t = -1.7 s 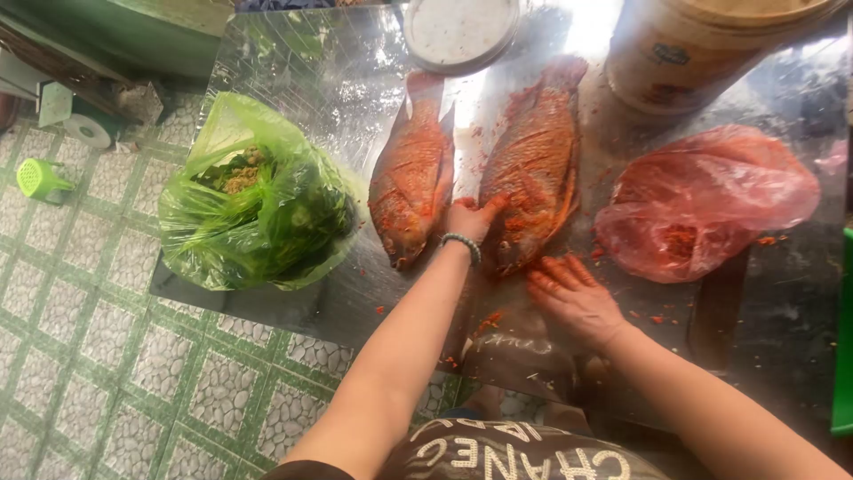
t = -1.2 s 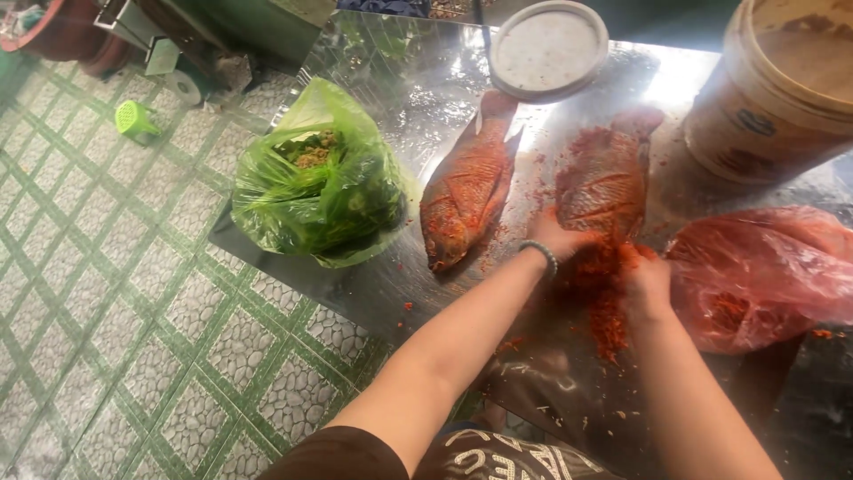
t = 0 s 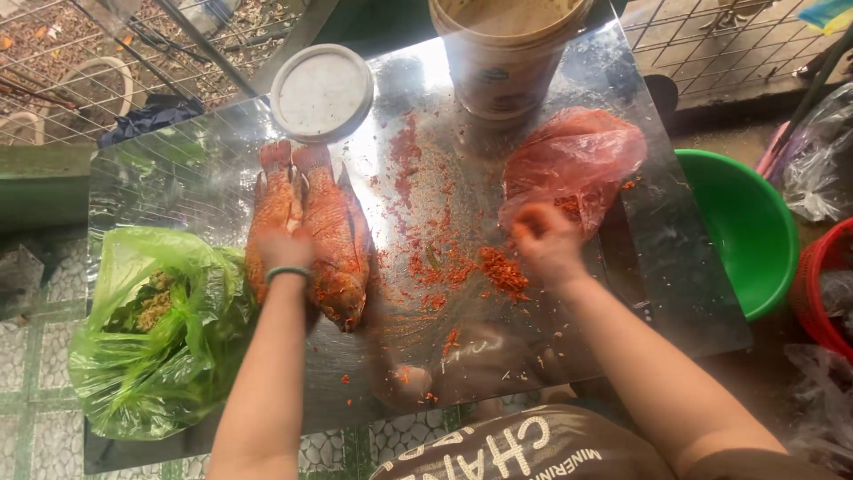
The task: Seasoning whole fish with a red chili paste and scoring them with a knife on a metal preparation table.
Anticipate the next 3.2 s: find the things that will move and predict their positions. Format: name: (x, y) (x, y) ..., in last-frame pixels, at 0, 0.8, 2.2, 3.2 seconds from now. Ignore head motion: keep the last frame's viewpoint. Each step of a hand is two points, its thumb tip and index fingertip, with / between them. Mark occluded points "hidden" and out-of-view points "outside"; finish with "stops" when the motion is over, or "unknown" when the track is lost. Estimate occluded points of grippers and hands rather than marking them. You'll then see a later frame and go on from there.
large chili-coated fish: (333, 243) (355, 244) stops
pale silvery-pink fish: hidden hidden outside (730, 292)
dark grey fish: hidden hidden outside (762, 328)
pink plastic bag of chili paste: (573, 171) (524, 196) (469, 111) (469, 111)
left hand: (297, 229)/(280, 222) (505, 226)/(493, 168) (820, 266)/(797, 257) (705, 298)/(683, 287)
right hand: (516, 226)/(518, 218) (580, 201)/(586, 171) outside (758, 373)/(753, 376)

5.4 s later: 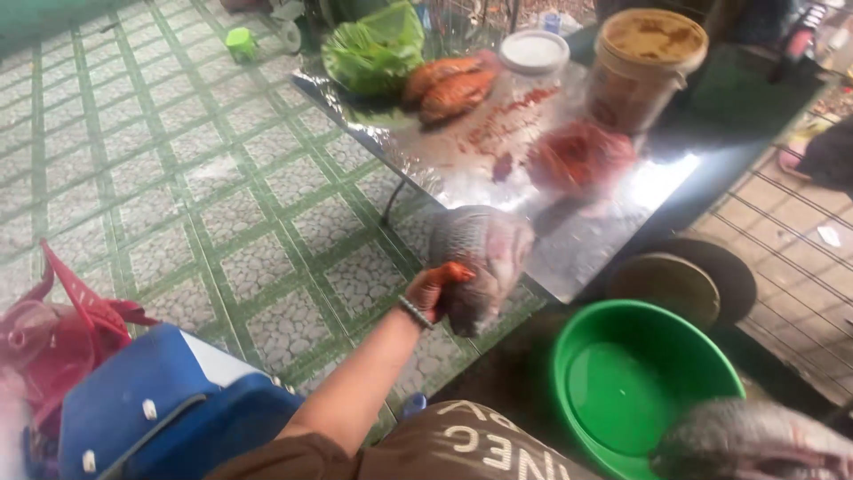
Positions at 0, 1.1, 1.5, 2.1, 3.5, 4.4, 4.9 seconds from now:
pale silvery-pink fish: (480, 261) (456, 96) (456, 113) (469, 106) stops
dark grey fish: hidden (522, 73) (515, 53) stops
dark broad-bladed knife: hidden hidden (546, 202) hidden (495, 133) (473, 105) (524, 143)
left hand: (464, 272)/(468, 271) (440, 112)/(443, 117) (440, 130)/(443, 130) (452, 136)/(463, 112) (435, 137)/(451, 124) (441, 130)/(458, 123) (433, 137)/(451, 121)

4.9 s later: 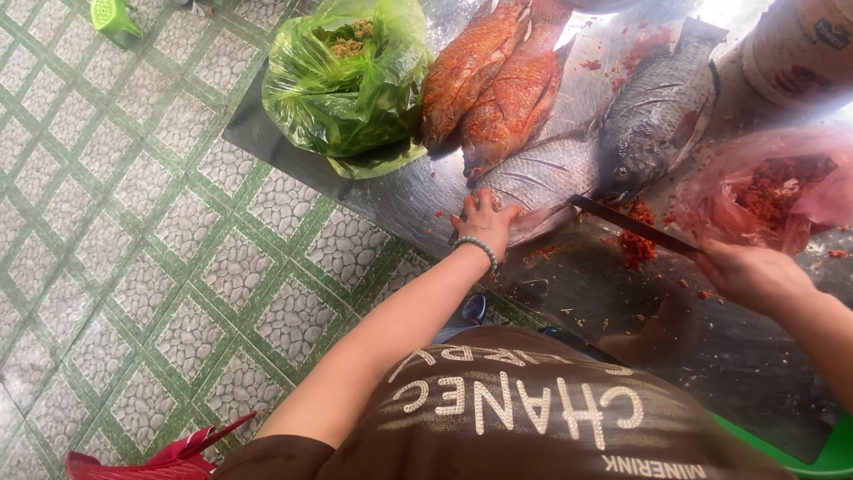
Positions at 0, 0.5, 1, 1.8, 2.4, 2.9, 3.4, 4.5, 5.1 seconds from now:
pale silvery-pink fish: (537, 184) (534, 195) (541, 195) (551, 180) (547, 218) (550, 227) (554, 227) (554, 229) (557, 221)
dark broad-bladed knife: (640, 229) (580, 179) (678, 238) (726, 261) (625, 232) (603, 235) (586, 192) (597, 224) (593, 246)
left hand: (496, 249)/(518, 213) (492, 240)/(509, 215) (496, 265)/(508, 216) (534, 214)/(535, 199) (521, 210)/(516, 200) (527, 227)/(520, 214) (528, 230)/(528, 205) (535, 224)/(535, 207) (532, 218)/(518, 204)
right hand: (694, 259)/(702, 253) (628, 208)/(634, 202) (724, 272)/(730, 264) (721, 320)/(713, 340) (648, 293)/(654, 300) (629, 293)/(643, 290) (615, 242)/(626, 241) (626, 272)/(641, 275) (629, 298)/(645, 302)

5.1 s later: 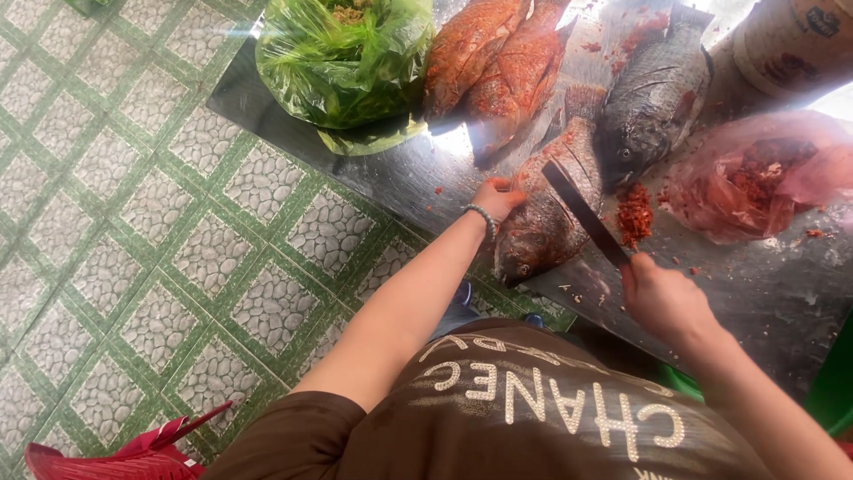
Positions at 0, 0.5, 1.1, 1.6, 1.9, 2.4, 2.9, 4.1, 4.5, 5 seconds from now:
pale silvery-pink fish: (550, 197) (556, 200) (550, 199) (555, 193) (556, 194) (554, 194) (550, 176) (542, 204) (544, 199) (547, 181)
dark broad-bladed knife: (589, 217) (575, 212) (569, 182) (566, 237) (553, 205) (819, 328) (753, 275) stops
left hand: (527, 194)/(512, 181) (526, 199)/(520, 190) (522, 199)/(519, 191) (523, 202)/(513, 200) (521, 204)/(519, 202) (539, 198)/(535, 195) (533, 171)/(526, 163) (513, 186)/(503, 178) (503, 172)/(504, 189) (509, 166)/(505, 184)
right hand: (624, 267)/(638, 271) (609, 264)/(621, 267) (597, 238)/(607, 240) (590, 295)/(604, 296) (580, 271)/(594, 266) (785, 362)/(760, 371) (726, 288)/(750, 295) (531, 166)/(531, 140) (523, 194)/(518, 164) (515, 212)/(518, 181)

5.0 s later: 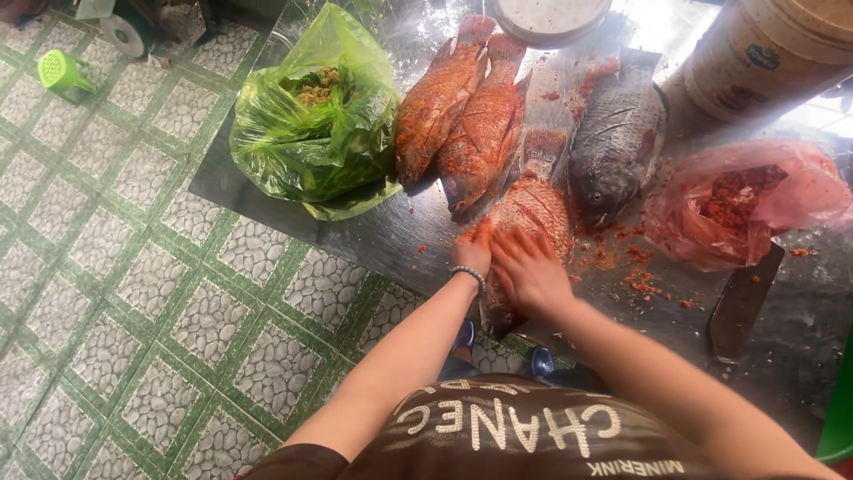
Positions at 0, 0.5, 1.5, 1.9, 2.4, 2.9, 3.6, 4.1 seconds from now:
pale silvery-pink fish: (528, 229) (523, 241) (512, 224) (520, 217) (550, 212) (547, 225) (547, 218) (538, 222)
left hand: (489, 219)/(488, 235) (486, 225)/(479, 238) (455, 221)/(478, 220) (478, 223)/(486, 214) (605, 245)/(607, 205) (553, 287)/(499, 248) (514, 260)/(522, 244) (539, 286)/(502, 240)
right hand: (500, 268)/(499, 237) (495, 228)/(501, 203) (495, 224)/(494, 196) (485, 261)/(485, 228) (662, 180)/(658, 171) (688, 191)/(705, 160) (521, 246)/(512, 234) (502, 266)/(492, 248)

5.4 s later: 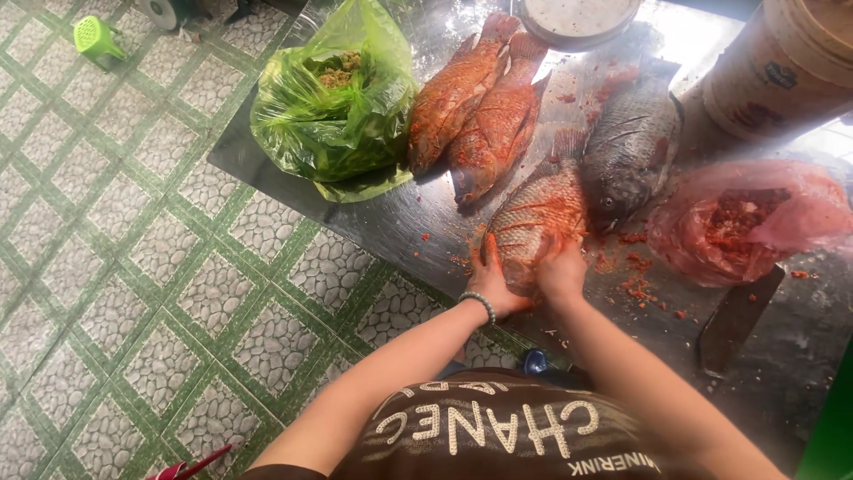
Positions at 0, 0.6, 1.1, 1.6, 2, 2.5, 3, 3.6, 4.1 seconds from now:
pale silvery-pink fish: (538, 224) (536, 211) (531, 226) (538, 217) (542, 210) (560, 217) (551, 203) (513, 242) (496, 244)
left hand: (538, 303)/(481, 232) (537, 293)/(480, 233) (524, 297)/(467, 242) (502, 299)/(493, 247) (503, 259)/(516, 259) (560, 281)/(548, 295) (557, 243)/(532, 245) (499, 272)/(486, 257) (486, 272)/(483, 259)
right hand: (553, 236)/(556, 241) (512, 219)/(517, 197) (517, 227)/(496, 211) (520, 306)/(498, 277) (526, 284)/(540, 251) (583, 275)/(588, 283) (567, 247)/(567, 229) (528, 181)/(535, 163) (502, 220)/(499, 196)

